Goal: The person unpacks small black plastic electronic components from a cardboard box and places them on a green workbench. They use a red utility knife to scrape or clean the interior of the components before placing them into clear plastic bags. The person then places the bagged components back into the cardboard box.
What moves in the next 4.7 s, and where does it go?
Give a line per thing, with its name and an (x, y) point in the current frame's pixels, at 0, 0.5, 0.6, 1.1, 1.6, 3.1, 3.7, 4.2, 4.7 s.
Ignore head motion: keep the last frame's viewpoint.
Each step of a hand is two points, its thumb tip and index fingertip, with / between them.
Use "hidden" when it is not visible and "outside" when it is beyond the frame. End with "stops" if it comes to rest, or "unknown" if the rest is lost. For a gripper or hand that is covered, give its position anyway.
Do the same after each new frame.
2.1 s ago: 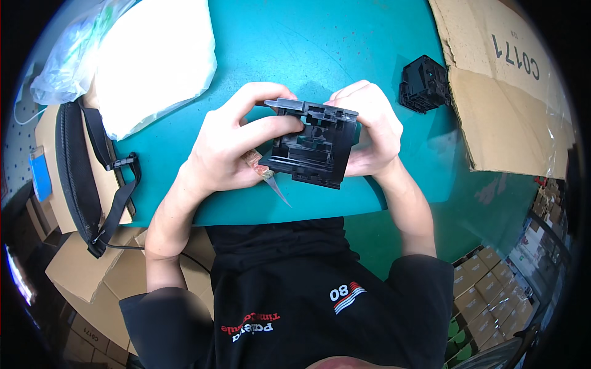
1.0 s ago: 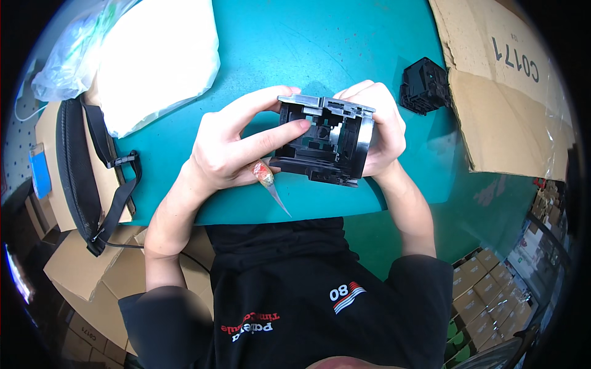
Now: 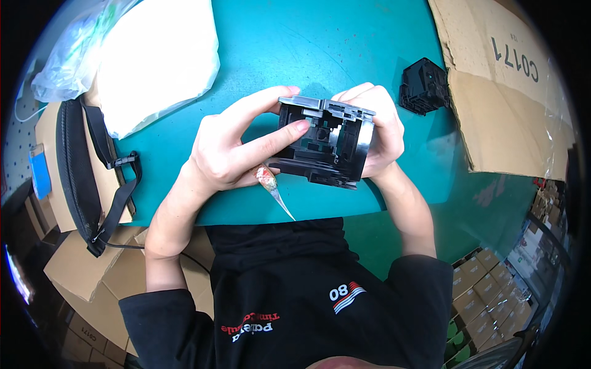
black plastic housing: (323, 142) (330, 138) (335, 127) (301, 89) (251, 32) (243, 26) stops
black plastic housing: (416, 91) (416, 91) (416, 91) (416, 91) (402, 84) (334, 101) stops
black plastic housing: (428, 83) (428, 83) (428, 83) (428, 83) (412, 74) (413, 105) stops
red utility knife: (269, 183) (241, 176) (211, 153) (243, 129) (230, 53) (291, 115) (291, 124) (294, 121) (290, 128)
left hand: (296, 167)/(304, 119) (294, 177)/(289, 115) (259, 138)/(237, 105) (282, 126)/(260, 57) (247, 47)/(239, 4) (276, 122)/(287, 98) (285, 133)/(279, 119) (288, 130)/(274, 126) (279, 131)/(280, 120)
right hand: (308, 151)/(340, 108) (313, 147)/(344, 102) (316, 143)/(351, 92) (296, 124)/(312, 61) (401, 64)/(415, 57) (311, 129)/(326, 75) (308, 130)/(326, 81) unknown

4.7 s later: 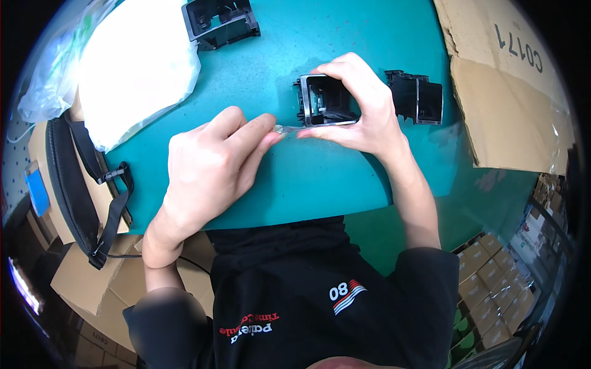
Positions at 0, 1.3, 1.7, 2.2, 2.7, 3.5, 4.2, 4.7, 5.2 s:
black plastic housing: (327, 100) (327, 99) (326, 98) (327, 99) (327, 99) (327, 131) (325, 121) (322, 121) (329, 115)
red utility knife: (281, 129) (281, 123) (278, 93) (277, 90) (258, 74) (292, 109) (290, 127) (290, 132) (277, 115)
left hand: (269, 133)/(268, 121) (270, 129)/(267, 124) (270, 103)/(261, 98) (272, 96)/(260, 94) (251, 79)/(245, 73) (283, 113)/(302, 88) (268, 135)/(275, 123) (272, 143)/(274, 131) (269, 125)/(262, 111)
right hand: (301, 131)/(316, 74) (300, 129)/(318, 75) (299, 129)/(322, 71) (300, 130)/(327, 73) (302, 126)/(301, 72) (374, 159)/(319, 71) (327, 185)/(332, 95) (314, 179)/(314, 105) (315, 167)/(322, 91)

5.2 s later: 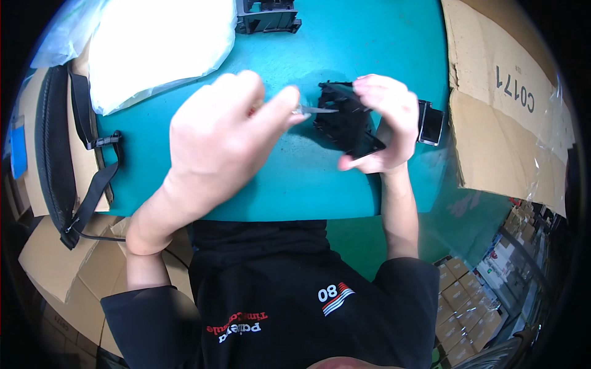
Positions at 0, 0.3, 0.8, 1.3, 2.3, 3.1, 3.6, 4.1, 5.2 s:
black plastic housing: (348, 120) (354, 101) (346, 107) (342, 114) (332, 116) (339, 141) (340, 144) (344, 113) (269, 13)
black plastic housing: (428, 123) (428, 123) (428, 123) (428, 123) (428, 123) (428, 123) (428, 123) (428, 123) (386, 94)
red utility knife: (303, 110) (318, 119) (319, 120) (318, 128) (278, 138) (275, 159) (272, 168) (202, 121) (242, 63)
left hand: (291, 118)/(289, 102) (302, 123)/(317, 95) (309, 127)/(318, 102) (302, 129)/(309, 109) (308, 145)/(317, 71) (291, 154)/(313, 122) (296, 164)/(306, 127) (259, 99)/(258, 90) (248, 44)/(254, 15)
right hand: (325, 167)/(350, 96) (411, 82)/(343, 67) (393, 78)/(332, 73) (387, 83)/(321, 77) (311, 137)/(370, 51) (333, 159)/(365, 98) (329, 163)/(362, 101) (330, 140)/(373, 82) (361, 116)/(396, 58)

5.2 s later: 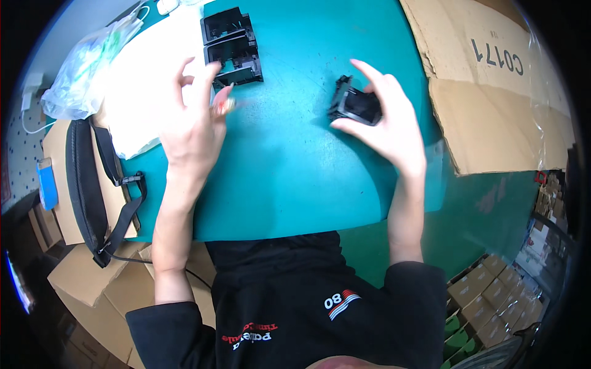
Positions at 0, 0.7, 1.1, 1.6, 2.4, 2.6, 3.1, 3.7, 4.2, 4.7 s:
black plastic housing: (356, 104) (321, 123) stops
red utility knife: (224, 108) (276, 135) (279, 146) (284, 138) (281, 138) (279, 114) (281, 109) (280, 104) (279, 102) (267, 102)
left hand: (227, 91)/(222, 69) (266, 142)/(272, 115) (274, 154)/(275, 133) (279, 146)/(270, 141) (273, 143)/(270, 135) (275, 122)/(263, 121) (274, 116)/(267, 111) (274, 112)/(268, 104) (272, 109)/(268, 100) (261, 105)/(259, 96)
right hand: (337, 130)/(355, 68) (301, 148)/(311, 95) (294, 149)/(306, 100) (295, 151)/(304, 101) (292, 151)/(314, 100) (293, 151)/(315, 101) (294, 150)/(315, 102) (294, 150)/(315, 101) (296, 150)/(317, 98) (297, 151)/(310, 90)

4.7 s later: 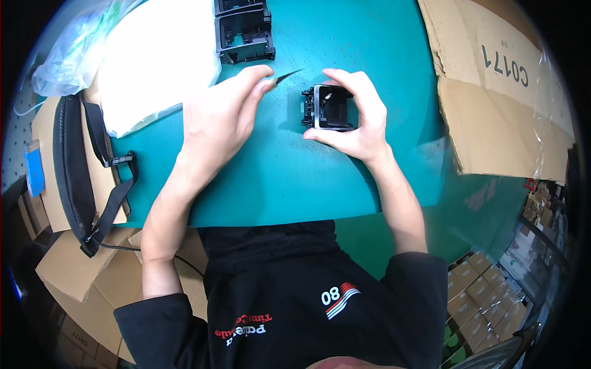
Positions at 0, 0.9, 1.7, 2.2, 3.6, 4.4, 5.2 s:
black plastic housing: (329, 108) (323, 137) (323, 139) (331, 131) (326, 135) (338, 109) (335, 112)
red utility knife: (278, 80) (299, 113) (301, 118) (294, 129) hidden (308, 126) (309, 128)
left hand: (272, 83)/(269, 74) (287, 116)/(303, 98) (285, 124)/(305, 101) (274, 138)/(282, 122) (262, 152)/(280, 130) (298, 129)/(304, 105) (298, 130)/(300, 111)
right hand: (303, 135)/(325, 72) (369, 153)/(316, 89) (362, 171)/(314, 91) (335, 193)/(344, 99) (310, 182)/(320, 118) (379, 73)/(318, 74) (374, 77)/(315, 79)

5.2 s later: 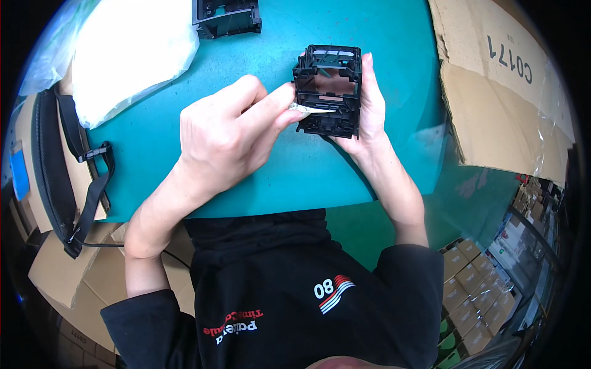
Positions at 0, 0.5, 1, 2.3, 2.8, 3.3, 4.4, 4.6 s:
black plastic housing: (328, 91) (326, 93) (328, 90) (318, 128) (316, 129) (321, 128) (296, 91) (301, 55)
red utility knife: (298, 108) (299, 109) (301, 103) (258, 155) (257, 156) (252, 164) (237, 129) (213, 100)
left hand: (285, 111)/(289, 89) (294, 117)/(291, 93) (289, 107)/(288, 83) (270, 148)/(299, 120) (274, 153)/(291, 116) (283, 158)/(285, 110) (267, 126)/(258, 82) (244, 92)/(230, 68)
right hand: (373, 55)/(306, 55) (367, 52)/(304, 56) (374, 52)/(305, 50) (300, 162)/(330, 79) (300, 155)/(327, 80) (303, 155)/(332, 85) (305, 112)/(314, 45) (305, 84)/(326, 33)

